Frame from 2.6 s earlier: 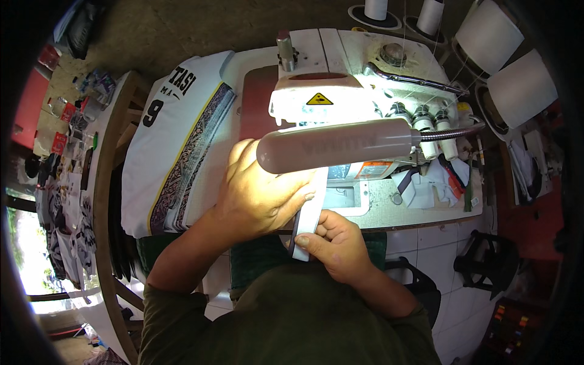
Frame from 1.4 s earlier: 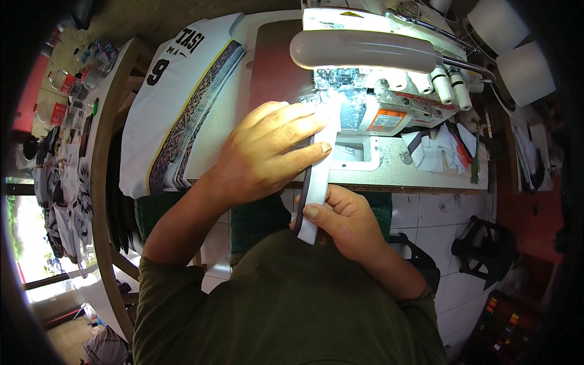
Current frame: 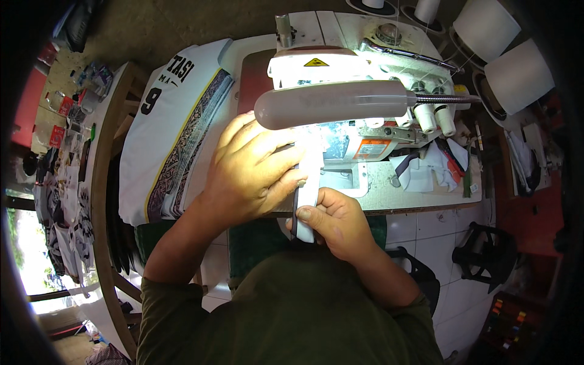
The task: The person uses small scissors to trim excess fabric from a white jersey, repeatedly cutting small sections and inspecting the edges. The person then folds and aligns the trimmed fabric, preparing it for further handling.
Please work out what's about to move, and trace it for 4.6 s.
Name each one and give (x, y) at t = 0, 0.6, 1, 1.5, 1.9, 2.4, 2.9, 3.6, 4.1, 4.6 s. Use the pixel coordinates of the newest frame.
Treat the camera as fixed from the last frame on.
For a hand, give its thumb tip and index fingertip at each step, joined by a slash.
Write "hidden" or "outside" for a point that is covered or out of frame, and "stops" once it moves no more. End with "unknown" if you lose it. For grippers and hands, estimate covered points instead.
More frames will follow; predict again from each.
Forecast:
white binding strip with dark edge: (308, 178) (308, 166) (313, 164) (313, 182) (320, 169) (321, 164) (317, 163) (321, 172) (311, 174) (311, 174)
white jersey with chest lettering and gold logo: hidden hidden (304, 228) (304, 228) (299, 225) (289, 238) (276, 255) (192, 162) (186, 170) (152, 151)
left hand: (298, 175)/(297, 155) (297, 161)/(291, 135) (292, 133)/(289, 105) (273, 254)/(269, 247) (293, 230)/(291, 220) (292, 197)/(289, 189) (266, 254)/(268, 242) (163, 128)/(160, 116) (227, 231)/(218, 217) (111, 90)/(116, 77)
right hand: (298, 212)/(294, 212) (301, 192)/(299, 195) (306, 188)/(307, 189) (306, 187)/(310, 191) (312, 184)/(315, 186) (310, 184)/(313, 182) (308, 194)/(304, 182) (315, 223)/(317, 218) (253, 231)/(245, 214) (186, 195)/(201, 127)

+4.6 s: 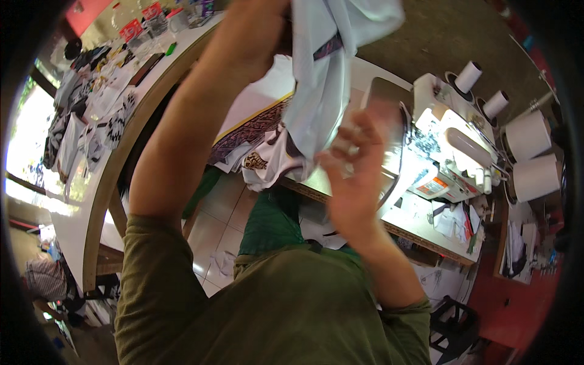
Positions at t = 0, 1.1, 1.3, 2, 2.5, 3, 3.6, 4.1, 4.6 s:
white jersey with chest lettering and gold logo: (308, 96) (289, 120) stops
lit cigarette: hidden (494, 206) (496, 208) (504, 304) (498, 321) (501, 320) (505, 338) (497, 334) (494, 224)
left hand: (286, 21)/(288, 15) (281, 104)/(276, 86) (282, 105)/(277, 86) (289, 108)/(283, 89) (288, 110)/(282, 90) (291, 110)/(284, 92) (286, 109)/(279, 90) (277, 104)/(271, 87) (277, 104)/(272, 87)
right hand: (320, 148)/(358, 108) (493, 213)/(499, 212) (493, 217)/(499, 217) outside/(521, 291) outside/(449, 303) (478, 364)/(438, 302) unknown

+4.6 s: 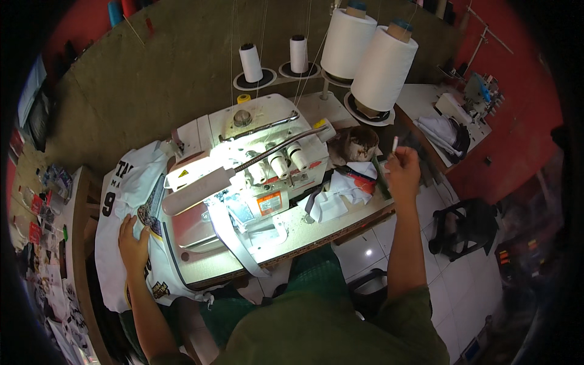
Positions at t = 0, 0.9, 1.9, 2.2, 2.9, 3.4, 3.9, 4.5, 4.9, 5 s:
white jersey with chest lettering and gold logo: (157, 239) (157, 239) (133, 246) (123, 244) (118, 252) (131, 256) (148, 266) (146, 262) stops
lit cigarette: (394, 147) (359, 154) hidden hidden hidden hidden hidden (358, 153) stops
left hand: (144, 230)/(133, 219) (169, 268)/(159, 263) (70, 229)/(72, 219) (73, 228)/(69, 218) (61, 223)/(54, 206) (161, 289)/(163, 271) (182, 287)/(195, 289) (189, 254)/(187, 239) (189, 278)/(177, 256) (190, 281)/(176, 261)
right hand: (391, 156)/(395, 149) (388, 148)/(394, 142) (115, 270)/(115, 255) (138, 297)/(142, 288) (172, 308)/(171, 303) (154, 249)/(157, 241) (185, 277)/(187, 280) (204, 274)/(204, 278) (199, 279)/(199, 277) (199, 276)/(199, 276)

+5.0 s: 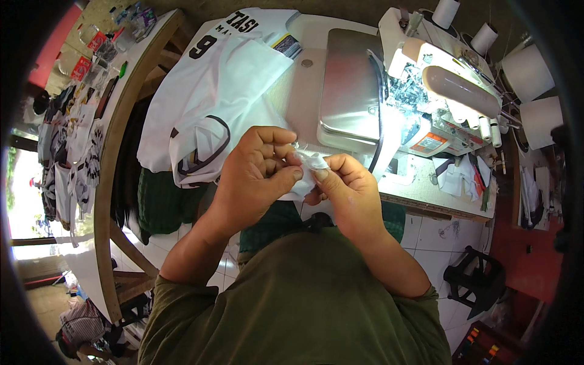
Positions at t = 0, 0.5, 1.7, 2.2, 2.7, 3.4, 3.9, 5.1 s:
white binding strip with dark edge: (388, 149) (388, 149) (388, 149) (388, 149) (386, 152) (392, 149) (388, 149) (373, 139)
white jersey with chest lettering and gold logo: (226, 123) (229, 128) (257, 110) (243, 114) (259, 104) (275, 90) (283, 89) (288, 91)
left hand: (297, 172)/(289, 139) (291, 192)/(293, 182) (345, 144)/(348, 117) (351, 125)/(356, 114) (351, 138)/(360, 126) (357, 161)/(367, 146) (364, 150)/(381, 131) (364, 133)/(357, 120)
right hand: (314, 172)/(310, 172) (425, 164)/(417, 168) (328, 185)/(324, 164) (355, 169)/(350, 165) (385, 174)/(380, 166) (394, 156)/(365, 152) (375, 173)/(352, 175) (382, 156)/(390, 132)

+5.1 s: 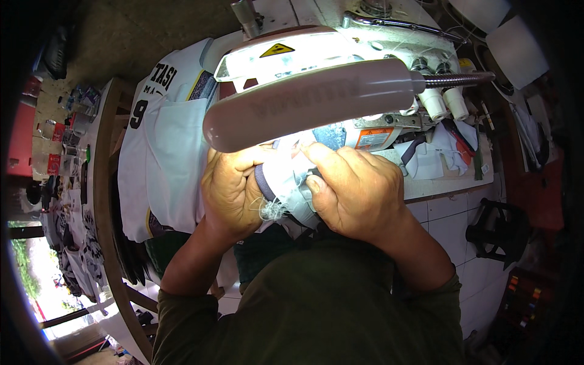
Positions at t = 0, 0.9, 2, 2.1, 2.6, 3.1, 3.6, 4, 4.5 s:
white binding strip with dark edge: (279, 178) (295, 181) (294, 174) (296, 174) (297, 173) (292, 173) (276, 175) (291, 177) (293, 178)
left hand: (279, 166)/(266, 155) (285, 179)/(291, 163) (280, 182)/(290, 162) (278, 184)/(291, 163) (285, 182)/(295, 160) (281, 177)/(289, 156) (262, 163)/(270, 144) (286, 180)/(291, 159) (287, 183)/(292, 160)
right hand: (312, 180)/(310, 151) (318, 179)/(313, 149) (327, 172)/(319, 147) (326, 173)/(319, 148) (322, 174)/(316, 146) (323, 173)/(319, 146) (323, 172)/(317, 147) (317, 171)/(312, 143) (323, 176)/(319, 149)

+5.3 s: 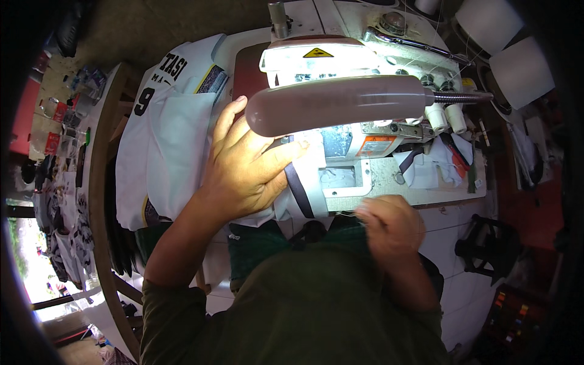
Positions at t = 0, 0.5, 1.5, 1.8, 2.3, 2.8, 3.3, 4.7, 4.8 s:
white binding strip with dark edge: (307, 178) (308, 180) (301, 190) (305, 189) (309, 192) (307, 190) (353, 152) (307, 192) (308, 185)
white jersey with chest lettering and gold logo: (182, 155) (176, 168) (178, 163) (179, 162) (181, 163) (178, 167) (177, 175) (182, 160) (184, 159)
left hand: (288, 169)/(300, 147) (290, 167)/(302, 146) (280, 187)/(306, 172) (287, 190)/(310, 174) (289, 192)/(305, 175) (283, 180)/(293, 166) (286, 159)/(295, 132) (289, 199)/(309, 190) (287, 191)/(309, 179)
right hand: (355, 212)/(363, 208) (324, 209)/(331, 184) (303, 204)/(298, 202) (311, 209)/(302, 207) (312, 218)/(316, 211) (303, 224)/(296, 222) (385, 151)/(343, 155) (313, 220)/(300, 213) (313, 209)/(300, 203)

